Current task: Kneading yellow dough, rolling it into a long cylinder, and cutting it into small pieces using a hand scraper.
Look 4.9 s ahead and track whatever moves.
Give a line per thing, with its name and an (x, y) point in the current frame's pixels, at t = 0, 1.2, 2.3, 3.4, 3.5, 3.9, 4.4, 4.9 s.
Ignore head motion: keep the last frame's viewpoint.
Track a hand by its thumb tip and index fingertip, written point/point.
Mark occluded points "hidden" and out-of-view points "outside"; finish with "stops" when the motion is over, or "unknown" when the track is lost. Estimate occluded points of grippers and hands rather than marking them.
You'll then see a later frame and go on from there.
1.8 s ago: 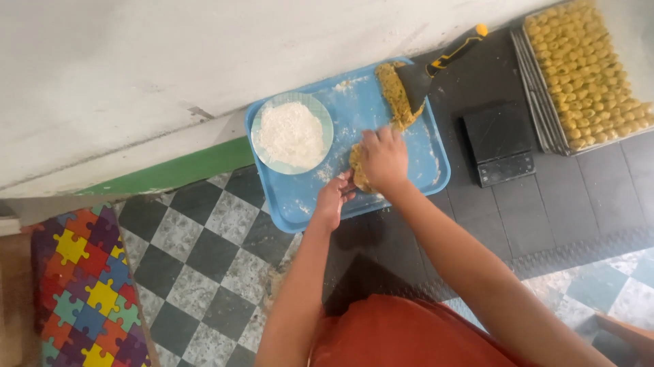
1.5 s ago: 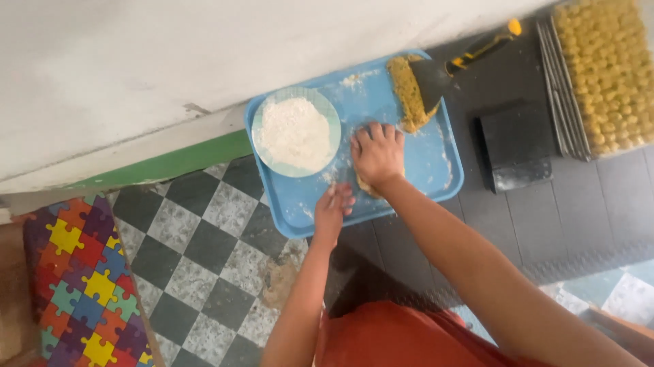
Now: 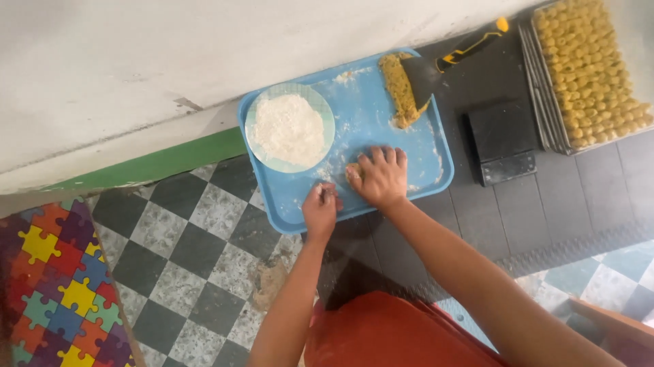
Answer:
yellow dough portion: (366, 173) (377, 180) (369, 149) (390, 150) (390, 150) (375, 150) (368, 175) (386, 179)
left hand: (327, 189)/(332, 188) (331, 191)/(335, 190) (334, 192)/(337, 192) (389, 141)/(384, 134) (383, 139)/(379, 134) (364, 163)/(360, 140) (368, 191)/(353, 165) (391, 191)/(367, 180)
right hand: (348, 170)/(362, 157) (379, 187)/(369, 160) (348, 130)/(357, 119) (428, 152)/(421, 148) (425, 151)/(417, 148) (384, 152)/(379, 128) (379, 188)/(375, 160) (394, 181)/(381, 156)

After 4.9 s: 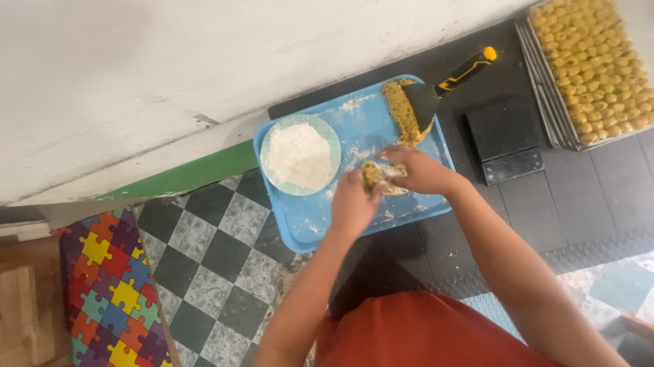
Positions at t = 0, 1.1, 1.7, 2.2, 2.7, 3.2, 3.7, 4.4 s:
yellow dough portion: (380, 177) (376, 155) (378, 177) (368, 122) (366, 163) (368, 170) (378, 177) (380, 167)
left hand: (385, 189)/(364, 180) (347, 212)/(330, 210) (347, 210)/(331, 208) (345, 206)/(329, 205) stops
right hand: (386, 179)/(374, 155) (348, 140)/(362, 138) (347, 163)/(352, 145) (349, 125)/(374, 111) (361, 174)/(368, 149) (364, 175)/(367, 150) (344, 181)/(357, 164) (363, 201)/(360, 170)

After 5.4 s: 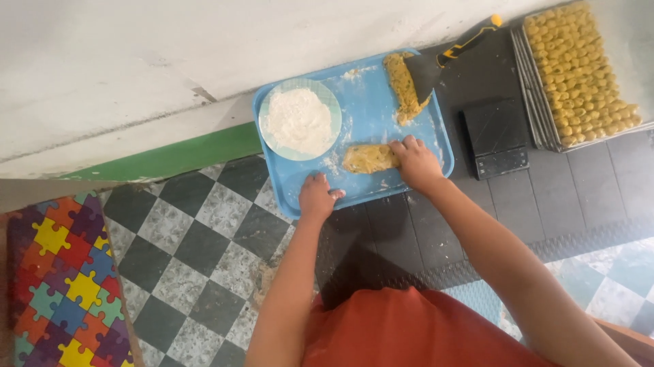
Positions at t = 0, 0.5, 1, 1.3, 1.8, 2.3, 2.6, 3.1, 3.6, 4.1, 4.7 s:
yellow dough portion: (375, 158) (396, 153) (398, 145) (391, 124) (399, 151) (401, 158) (429, 154) (403, 229) (399, 231) (402, 231) (404, 221)
left hand: (344, 192)/(326, 187) (345, 193)/(327, 190) (345, 194)/(327, 190) (343, 191)/(327, 190) (343, 192)/(326, 190) (344, 192)/(324, 186) (341, 189)/(324, 181) (333, 218)/(334, 209) (335, 224)/(331, 206) (337, 224)/(334, 206) (395, 227)/(383, 213)
right hand: (399, 163)/(394, 146) (358, 143)/(359, 128) (344, 140)/(357, 114) (345, 93)/(349, 63) (354, 155)/(359, 127) (373, 177)/(373, 159) (422, 154)/(432, 132) (419, 223)/(429, 203) (409, 242)/(421, 219) (402, 252)/(412, 216) (410, 232)/(408, 213)

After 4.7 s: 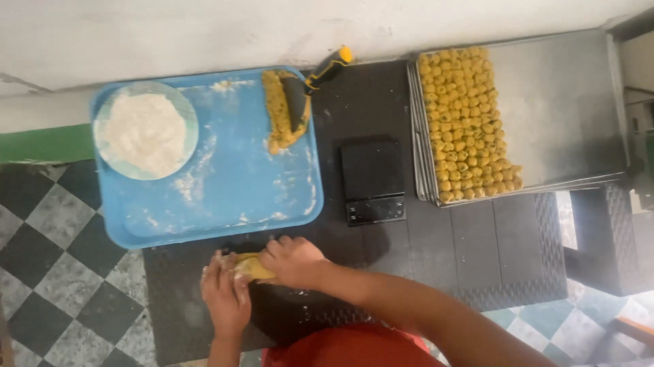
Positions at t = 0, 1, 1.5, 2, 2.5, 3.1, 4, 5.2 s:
yellow dough portion: (255, 267) (286, 288) (308, 315) (308, 284) (305, 280) (284, 283) (291, 290) (293, 291)
scraper with black and yellow handle: (310, 84) (310, 84) (310, 84) (309, 90) (323, 168) (341, 261) (320, 284) (248, 294)
left hand: (237, 275)/(232, 255) (272, 293)/(262, 290) (310, 340)/(296, 311) (286, 303)/(279, 279) (290, 295)/(279, 276) (321, 286)/(313, 272) (293, 312)/(277, 292) (257, 329)/(251, 318)
right hand: (260, 280)/(267, 257) (296, 310)/(297, 279) (308, 331)/(299, 301) (302, 95)/(310, 77) unknown

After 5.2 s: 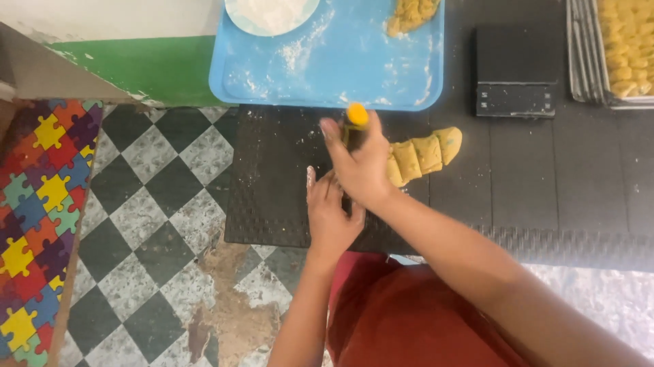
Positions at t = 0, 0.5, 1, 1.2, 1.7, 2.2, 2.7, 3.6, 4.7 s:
yellow dough portion: (399, 163) (394, 163) (408, 160) (413, 161) (415, 148) (311, 56) (303, 64) stops
scraper with black and yellow handle: (355, 138) (371, 10) (367, 53) stops
left hand: (351, 195)/(347, 179) (344, 180)/(337, 156) (375, 139)/(359, 115) (432, 194)/(403, 135) (428, 167)/(406, 132) (332, 59)/(299, 41) (335, 152)/(323, 133) (343, 155)/(344, 142) (494, 102)/(495, 48)
right hand: (327, 129)/(345, 131) (351, 29)/(354, 14) (355, 91)/(348, 69) (438, 151)/(411, 120) (438, 172)/(428, 130) (391, 92)/(386, 56) (443, 163)/(450, 165) (421, 203)/(415, 136) (481, 221)/(472, 168)

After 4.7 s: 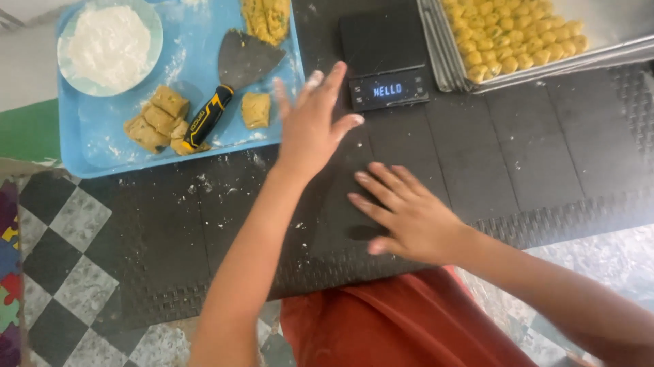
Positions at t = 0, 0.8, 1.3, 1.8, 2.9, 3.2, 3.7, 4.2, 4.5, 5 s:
scraper with black and yellow handle: (224, 92) (224, 92) (224, 92) (224, 92) (224, 92) (224, 92) (221, 97) (352, 158) (510, 136) (433, 130)
small yellow dough piece: hidden (391, 241) (374, 160) (408, 207) (374, 202) (367, 197) (362, 209) (362, 209) (372, 193) (358, 193)
left hand: (358, 123)/(338, 72) (254, 207)/(259, 194) (255, 209)/(259, 194) (289, 209)/(297, 196) (372, 232)/(361, 193) (367, 224)/(356, 183) (217, 132)/(199, 106) (336, 204)/(311, 163) (386, 186)/(384, 163) (391, 198)/(391, 184)
right hand: (368, 253)/(353, 196) (406, 256)/(396, 212) (314, 120)/(318, 66) (354, 209)/(353, 155) (381, 222)/(380, 178) (378, 233)/(383, 171) (394, 239)/(390, 190) (353, 210)/(352, 162) (480, 126)/(495, 125) (420, 99)/(431, 112)

